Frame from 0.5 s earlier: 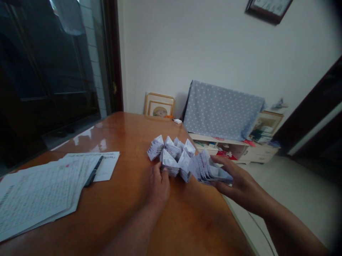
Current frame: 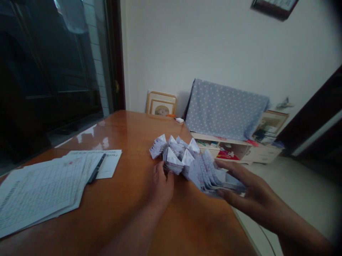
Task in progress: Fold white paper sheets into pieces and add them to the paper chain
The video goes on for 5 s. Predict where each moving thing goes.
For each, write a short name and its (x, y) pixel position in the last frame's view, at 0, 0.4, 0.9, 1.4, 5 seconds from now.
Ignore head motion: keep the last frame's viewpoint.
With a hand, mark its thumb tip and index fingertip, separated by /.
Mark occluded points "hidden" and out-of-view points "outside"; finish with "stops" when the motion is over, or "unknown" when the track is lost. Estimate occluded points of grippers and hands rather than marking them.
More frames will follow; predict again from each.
stack of folded paper boats: (214, 178) (185, 182) (188, 180) (187, 182) (182, 187)
right hand: (223, 189)/(217, 163) (198, 195)/(188, 179) (200, 187)/(192, 183) (198, 189)/(189, 185) unknown

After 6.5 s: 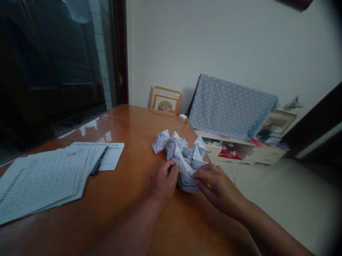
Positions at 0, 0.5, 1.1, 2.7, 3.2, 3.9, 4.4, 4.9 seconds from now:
folded paper boat: hidden hidden hidden hidden hidden (188, 124) (188, 161) (187, 171)

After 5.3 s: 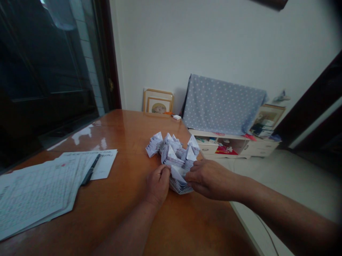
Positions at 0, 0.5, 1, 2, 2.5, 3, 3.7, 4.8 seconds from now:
folded paper boat: hidden hidden hidden hidden hidden (180, 123) (180, 171) (181, 174)
right hand: (193, 185)/(195, 187) (190, 188)/(190, 182) (188, 190)/(183, 186) (168, 135)/(168, 133) (168, 138)/(169, 136) (180, 123)/(181, 125) (193, 176)/(186, 172) (194, 178)/(188, 175)

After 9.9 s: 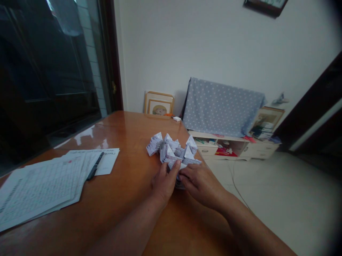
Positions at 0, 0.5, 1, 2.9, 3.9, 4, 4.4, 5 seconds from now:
right hand: (184, 178)/(183, 182) (189, 174)/(184, 170) (186, 173)/(184, 174) (194, 176)/(193, 171) (215, 169)/(210, 174) (215, 169)/(210, 173) (223, 163)/(214, 160) (197, 180)/(195, 189)

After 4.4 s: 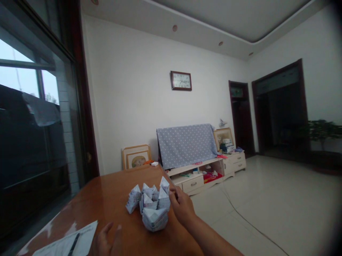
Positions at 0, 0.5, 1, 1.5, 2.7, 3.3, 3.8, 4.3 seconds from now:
left hand: (121, 223)/(115, 222) (109, 252)/(108, 247) outside/(111, 255) outside outside outside outside outside/(127, 252)
right hand: (173, 192)/(171, 192) (162, 213)/(164, 222) (155, 227)/(160, 237) (159, 224)/(163, 232) (161, 221)/(165, 228) (153, 254)/outside outside outside

